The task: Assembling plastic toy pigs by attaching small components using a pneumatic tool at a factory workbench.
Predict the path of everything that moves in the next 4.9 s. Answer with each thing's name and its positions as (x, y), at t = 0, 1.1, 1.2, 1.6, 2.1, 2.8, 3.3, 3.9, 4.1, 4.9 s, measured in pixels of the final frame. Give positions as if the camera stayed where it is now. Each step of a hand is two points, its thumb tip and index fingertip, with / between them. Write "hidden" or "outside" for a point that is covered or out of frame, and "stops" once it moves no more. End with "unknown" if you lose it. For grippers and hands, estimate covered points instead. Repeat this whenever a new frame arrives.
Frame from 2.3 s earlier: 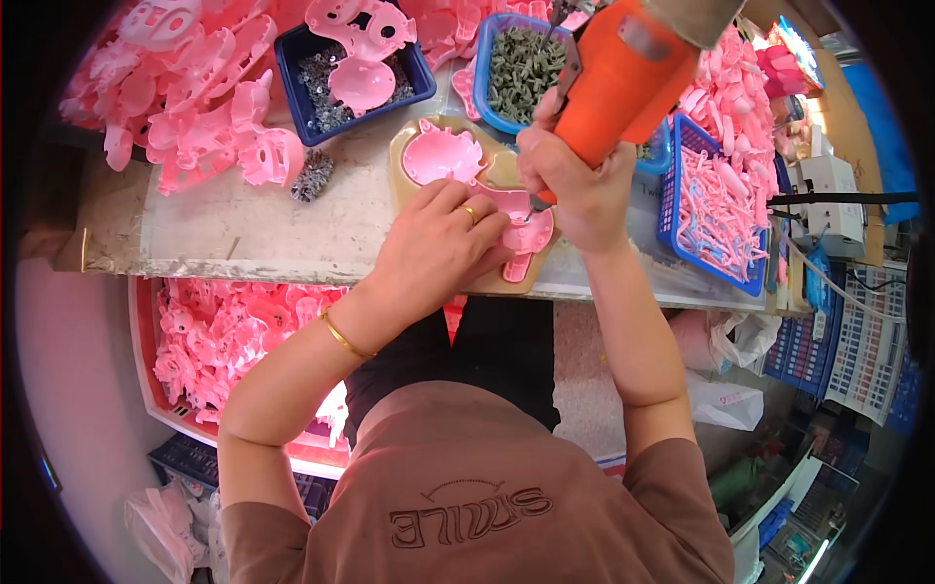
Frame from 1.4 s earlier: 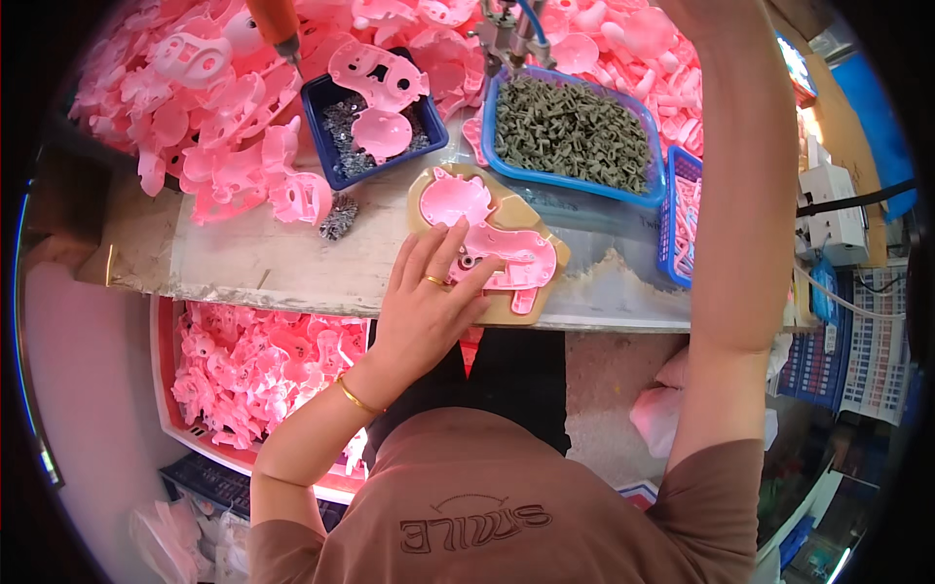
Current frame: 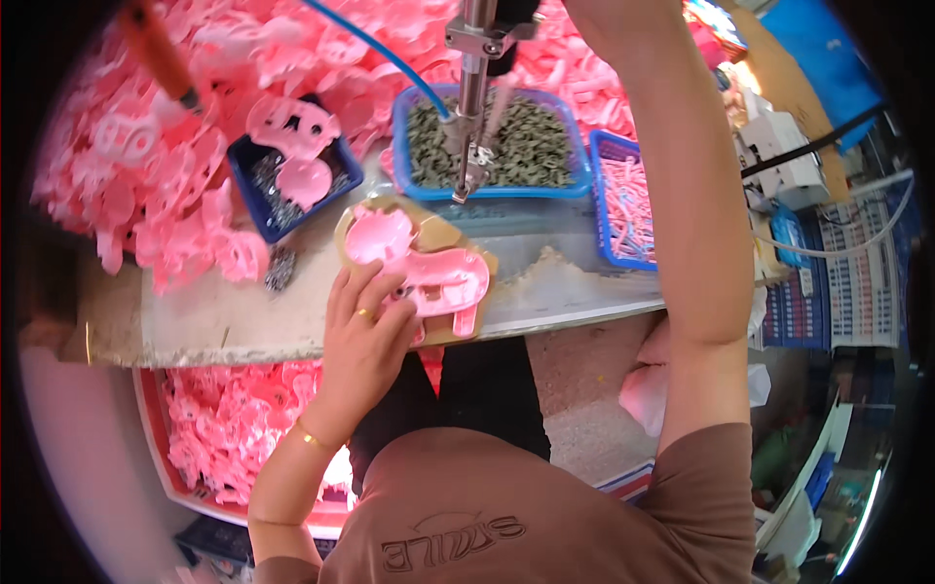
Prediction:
black and silver pneumatic screwdriver: (479, 51) (406, 11) stops
pink toy body shell: (234, 244) (234, 244) (234, 244) (234, 244) (234, 244) (234, 244) (252, 246) (426, 257) (429, 266) (426, 266)
pink toy leg piece: hidden (513, 226) (508, 281) (426, 313) (477, 289) (416, 313) stops
pink toy leg piece: hidden hidden hidden (670, 183) (580, 200) (472, 279) (467, 282) (471, 315) stops
left hand: (414, 327)/(410, 307) (452, 323)/(458, 253) (478, 311)/(487, 248) (419, 332)/(424, 306) (464, 330)/(481, 301) (377, 343)/(373, 325) (299, 286)/(280, 271) (468, 314)/(463, 262) (441, 307)/(424, 239) (433, 312)/(415, 245)

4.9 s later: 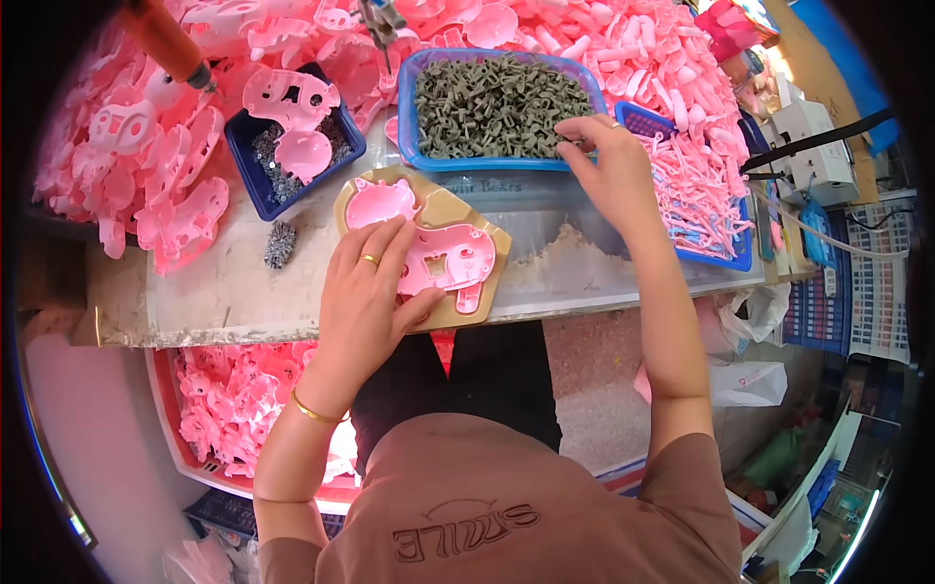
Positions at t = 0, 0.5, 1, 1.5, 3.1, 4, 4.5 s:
pink toy body shell: (419, 245) (420, 241) (429, 238) (424, 239) (419, 237) (402, 246) (400, 239)
small gray connector: hidden (553, 126) (530, 125) (452, 231) hidden (418, 258) (418, 258)
left hand: (430, 293)/(408, 223) (430, 289)/(411, 217) (458, 270)/(443, 217) (464, 241)/(457, 228) (450, 245)/(447, 255) (355, 229)/(356, 222) (399, 293)/(399, 269)
right hand: (545, 158)/(550, 145) (551, 100)/(546, 104) (547, 113)/(531, 115) (581, 193)/(571, 184) (491, 272)/(492, 249) (437, 273)/(434, 255) (428, 271)/(434, 256)

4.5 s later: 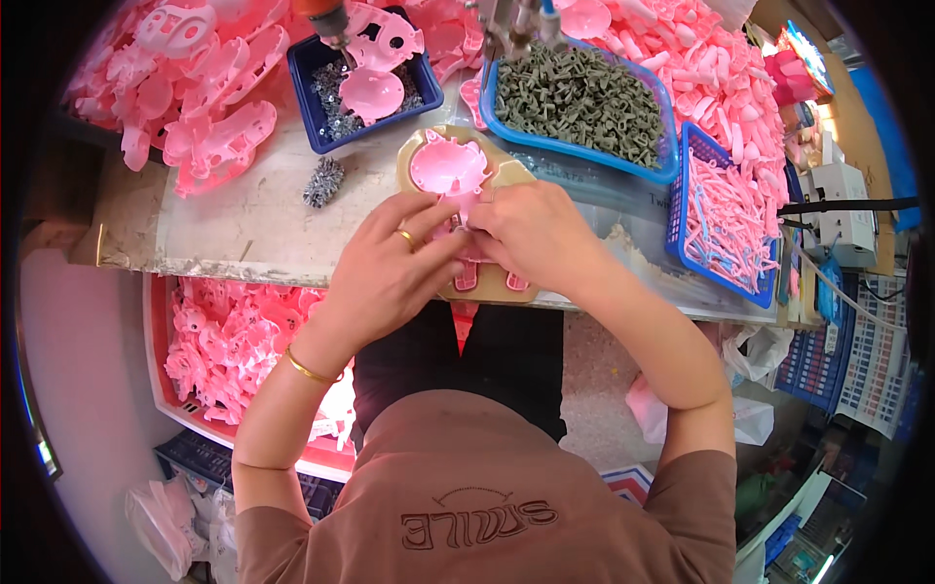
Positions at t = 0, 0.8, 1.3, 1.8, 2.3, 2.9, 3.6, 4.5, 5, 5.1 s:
orange electric screwdriver: (323, 13) (323, 13) (323, 13) outside outside outside (634, 37) (657, 86) (631, 98) (632, 96)
pink toy body shell: (462, 201) (476, 200) (471, 205) (463, 209) (463, 209) (463, 209) (463, 200) (482, 202) stops
left hand: (448, 257)/(454, 232) (462, 272)/(464, 235) (461, 273)/(462, 237) (338, 121)/(327, 112) (344, 122)/(338, 119) (343, 133)/(345, 123) (504, 239)/(501, 214) (502, 267)/(504, 237) stops
right hand: (477, 241)/(487, 228) (514, 235)/(524, 224) (501, 234)/(509, 216) outside outside (420, 21)/outside (472, 140)/(481, 119) (560, 132)/(547, 83) (541, 144)/(530, 105) (541, 142)/(531, 102)

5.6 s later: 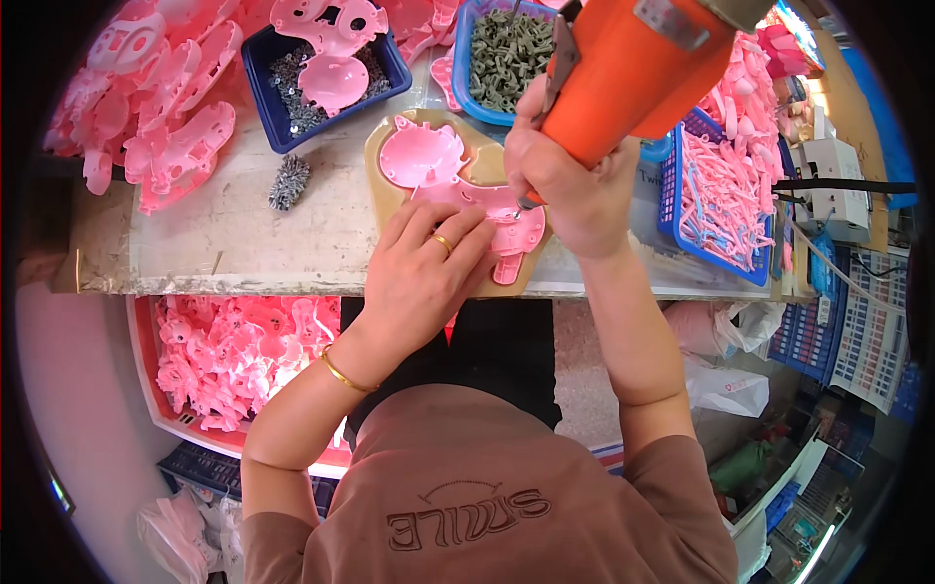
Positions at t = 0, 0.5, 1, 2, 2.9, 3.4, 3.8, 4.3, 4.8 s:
orange electric screwdriver: (621, 80) (556, 34) outside stops
black and silver pneumatic screwdriver: hidden hidden outside (528, 89) outside stops
pink toy leg piece: hidden hidden hidden hidden hidden (590, 166) (534, 220) (430, 236) (441, 252)
pink toy leg piece: hidden hidden hidden hidden hidden hidden hidden (716, 152) (509, 250)
left hand: (487, 255)/(485, 226) (481, 263)/(489, 229) (473, 266)/(471, 218) (469, 267)/(465, 221) (198, 386)/(171, 337) (490, 279)/(562, 260) (495, 271)/(529, 236) (423, 280)/(440, 243) (366, 258)/(369, 222)
right hand: (506, 140)/(513, 104) (461, 96)/(462, 18) unknown

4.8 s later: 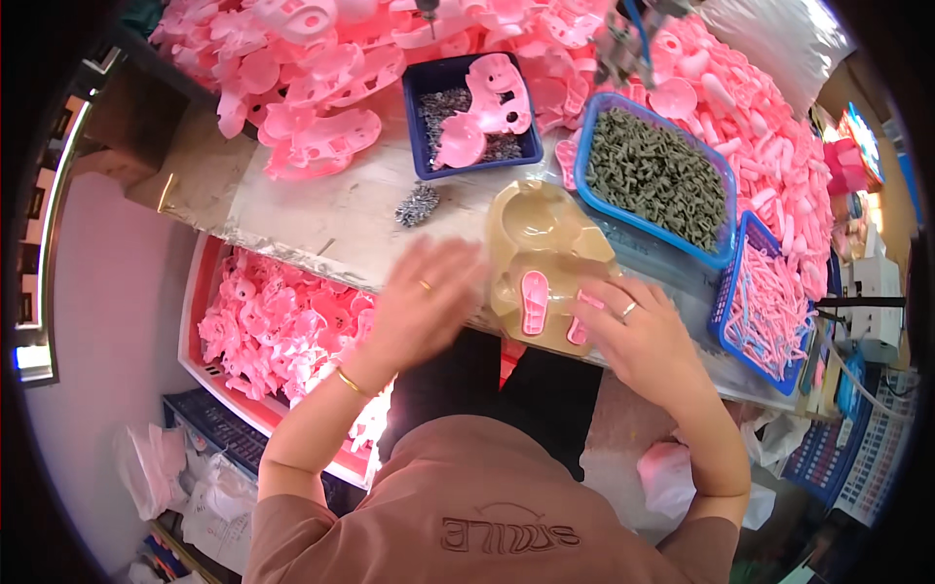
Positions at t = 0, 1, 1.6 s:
pink toy body shell: (321, 143) (304, 191) (505, 230)
left hand: (464, 289)/(478, 260) (250, 240)/(272, 215) (430, 271)/(439, 250)
right hand: (604, 333)/(576, 304) (600, 324)/(593, 303) (632, 320)/(630, 300)

